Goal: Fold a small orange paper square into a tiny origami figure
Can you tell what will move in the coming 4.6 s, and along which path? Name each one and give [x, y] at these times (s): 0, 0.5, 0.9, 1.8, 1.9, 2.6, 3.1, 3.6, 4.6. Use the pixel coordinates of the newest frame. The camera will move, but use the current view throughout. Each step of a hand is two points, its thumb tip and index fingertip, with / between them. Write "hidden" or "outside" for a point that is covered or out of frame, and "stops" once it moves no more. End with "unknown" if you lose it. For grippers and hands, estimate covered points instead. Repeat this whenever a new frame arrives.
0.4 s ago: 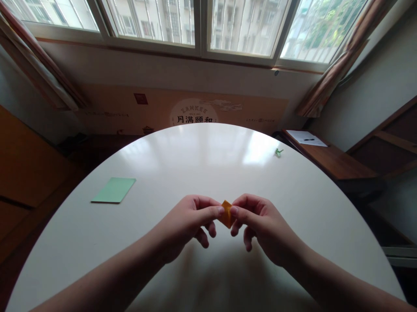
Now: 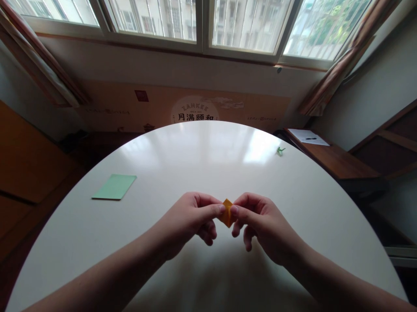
left hand: [231, 208]/[230, 220] [237, 217]/[230, 224] [235, 218]/[228, 223] [232, 210]/[228, 221] [232, 210]/[228, 222] [231, 214]/[228, 223] [234, 215]/[230, 222] [231, 218]/[228, 227] [232, 220]/[229, 222]

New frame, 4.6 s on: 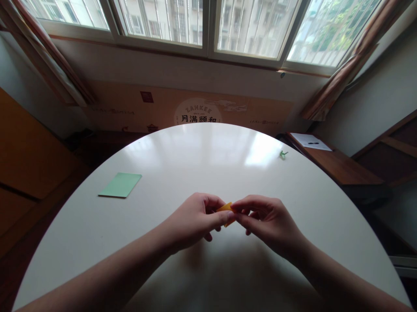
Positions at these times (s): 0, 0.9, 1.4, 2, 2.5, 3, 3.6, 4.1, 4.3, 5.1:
left hand: [237, 221]/[233, 222] [236, 211]/[232, 219] [234, 204]/[233, 219] [238, 215]/[231, 223] [240, 217]/[230, 222] [241, 216]/[231, 226] [238, 215]/[235, 222] [236, 210]/[232, 220] stops
right hand: [233, 217]/[229, 211] [232, 213]/[230, 212] [234, 210]/[235, 212] [234, 212]/[232, 214] [232, 217]/[234, 217] [232, 214]/[235, 220] [231, 216]/[236, 221] [225, 218]/[229, 225] [229, 214]/[228, 227] [227, 218]/[232, 231]

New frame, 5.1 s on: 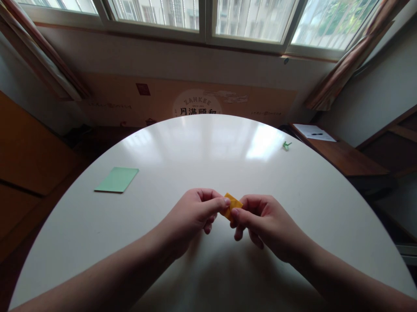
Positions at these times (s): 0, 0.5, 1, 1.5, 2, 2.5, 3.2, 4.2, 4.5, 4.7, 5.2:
small folded orange paper: [231, 206] [231, 207] [230, 206] [230, 203] [232, 205] [236, 213] [239, 219] [237, 214] [235, 213] [227, 200] [224, 191]
left hand: [235, 201]/[226, 212] [236, 202]/[226, 213] [234, 201]/[224, 211] [233, 200]/[226, 208] [235, 202]/[230, 212] [235, 208]/[234, 218] [239, 214]/[238, 223] [235, 211]/[237, 219] [235, 209]/[235, 219] [227, 193]/[224, 201] [224, 183]/[220, 192]
right hand: [227, 212]/[233, 225] [226, 214]/[228, 224] [225, 228]/[223, 226] [230, 212]/[225, 213] [235, 206]/[239, 211] [235, 211]/[239, 214] [237, 215]/[240, 217] [235, 214]/[239, 218] [233, 213]/[237, 218] [236, 209]/[235, 215] [240, 197]/[242, 189]

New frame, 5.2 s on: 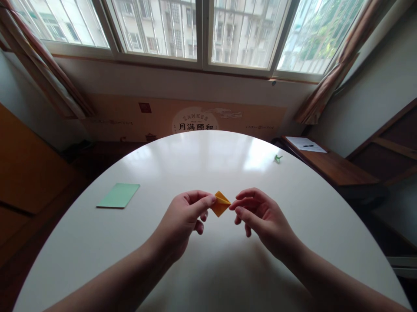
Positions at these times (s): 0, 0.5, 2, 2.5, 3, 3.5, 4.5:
small folded orange paper: [220, 204] [224, 216] [236, 232] [241, 239] [240, 242] stops
left hand: [220, 196]/[217, 204] [227, 206]/[224, 205] [229, 226]/[241, 232] [234, 244]/[234, 251] [228, 262]/[232, 258] [248, 289]/[242, 256] outside/[247, 254]
right hand: [235, 208]/[237, 201] [228, 220]/[227, 202] [242, 233]/[230, 206] [269, 243]/[256, 236] [252, 240]/[245, 241] [248, 235]/[243, 239] [240, 231]/[240, 243]

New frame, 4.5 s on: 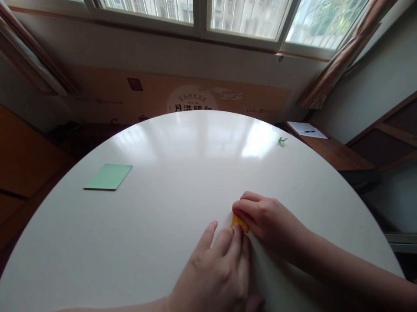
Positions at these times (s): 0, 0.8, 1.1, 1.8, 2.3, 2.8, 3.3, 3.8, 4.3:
left hand: [267, 295]/[249, 235] [255, 280]/[247, 239] [243, 266]/[248, 236] [235, 266]/[247, 234] [239, 269]/[245, 238] [231, 253]/[239, 234] [232, 255]/[239, 238] [231, 262]/[241, 237] [232, 267]/[248, 239]
right hand: [241, 213]/[241, 225] [242, 210]/[235, 215] [255, 219]/[241, 214] [253, 226]/[241, 220] [255, 223]/[241, 219] [251, 230]/[244, 228] stops

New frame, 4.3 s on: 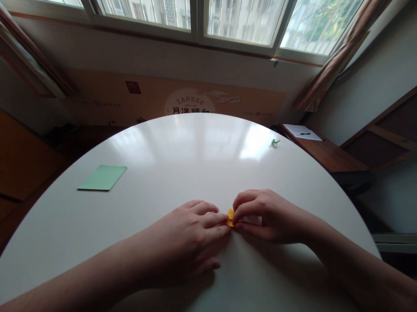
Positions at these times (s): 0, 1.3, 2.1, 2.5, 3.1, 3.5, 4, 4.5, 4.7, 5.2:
small folded orange paper: [232, 218] [232, 220] [233, 226] stops
left hand: [220, 265]/[236, 238] [229, 271]/[238, 236] [227, 278]/[236, 244] [222, 272]/[234, 251] [223, 268]/[240, 242] [224, 265]/[240, 242] [224, 267]/[244, 239] [223, 263]/[237, 243] [223, 261]/[241, 241] [224, 257]/[242, 239]
right hand: [240, 228]/[235, 229] [243, 228]/[237, 230] [242, 232]/[241, 238] [240, 233]/[250, 242] [240, 229]/[248, 241] [245, 233]/[247, 241] [241, 232]/[239, 243] [244, 230]/[245, 243] [243, 231]/[241, 243] [244, 232]/[237, 240]

